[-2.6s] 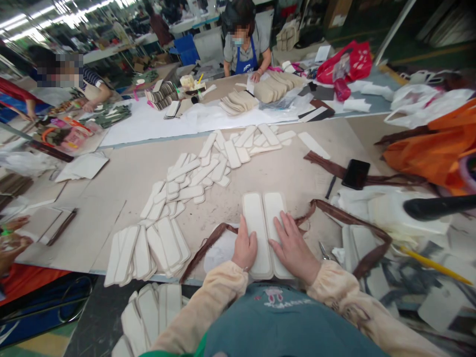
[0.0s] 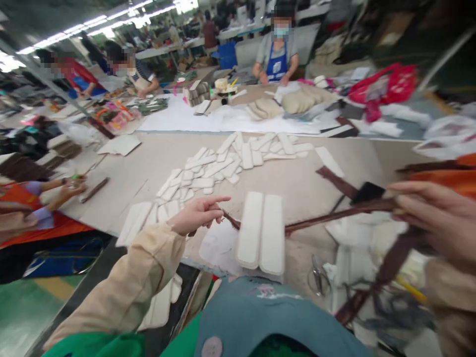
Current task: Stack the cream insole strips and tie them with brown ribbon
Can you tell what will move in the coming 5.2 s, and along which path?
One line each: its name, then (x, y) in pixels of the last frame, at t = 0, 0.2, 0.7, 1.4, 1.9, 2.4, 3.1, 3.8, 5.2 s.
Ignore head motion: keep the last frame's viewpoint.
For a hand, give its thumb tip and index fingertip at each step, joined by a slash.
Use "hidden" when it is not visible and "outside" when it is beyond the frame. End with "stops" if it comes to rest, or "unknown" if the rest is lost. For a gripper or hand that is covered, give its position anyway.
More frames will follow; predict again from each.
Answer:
long brown ribbon: (305, 224) (315, 211) (289, 207) (282, 211) (276, 204) (266, 207) (259, 210) (251, 212) (257, 218)
left hand: (226, 210)/(231, 196) (276, 219)/(277, 195) (293, 201)/(287, 207) (290, 209)/(298, 204) (267, 212)/(257, 219) (266, 208)/(250, 221) (251, 212)/(256, 216) (241, 211)/(252, 213) (231, 200)/(233, 192)

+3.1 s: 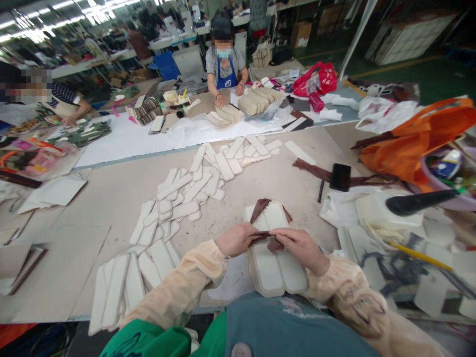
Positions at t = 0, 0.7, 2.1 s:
left hand: (256, 237)/(262, 239) (243, 239)/(255, 235) (227, 228)/(226, 217)
right hand: (277, 237)/(270, 232) (278, 244)/(272, 245) (314, 229)/(318, 242)

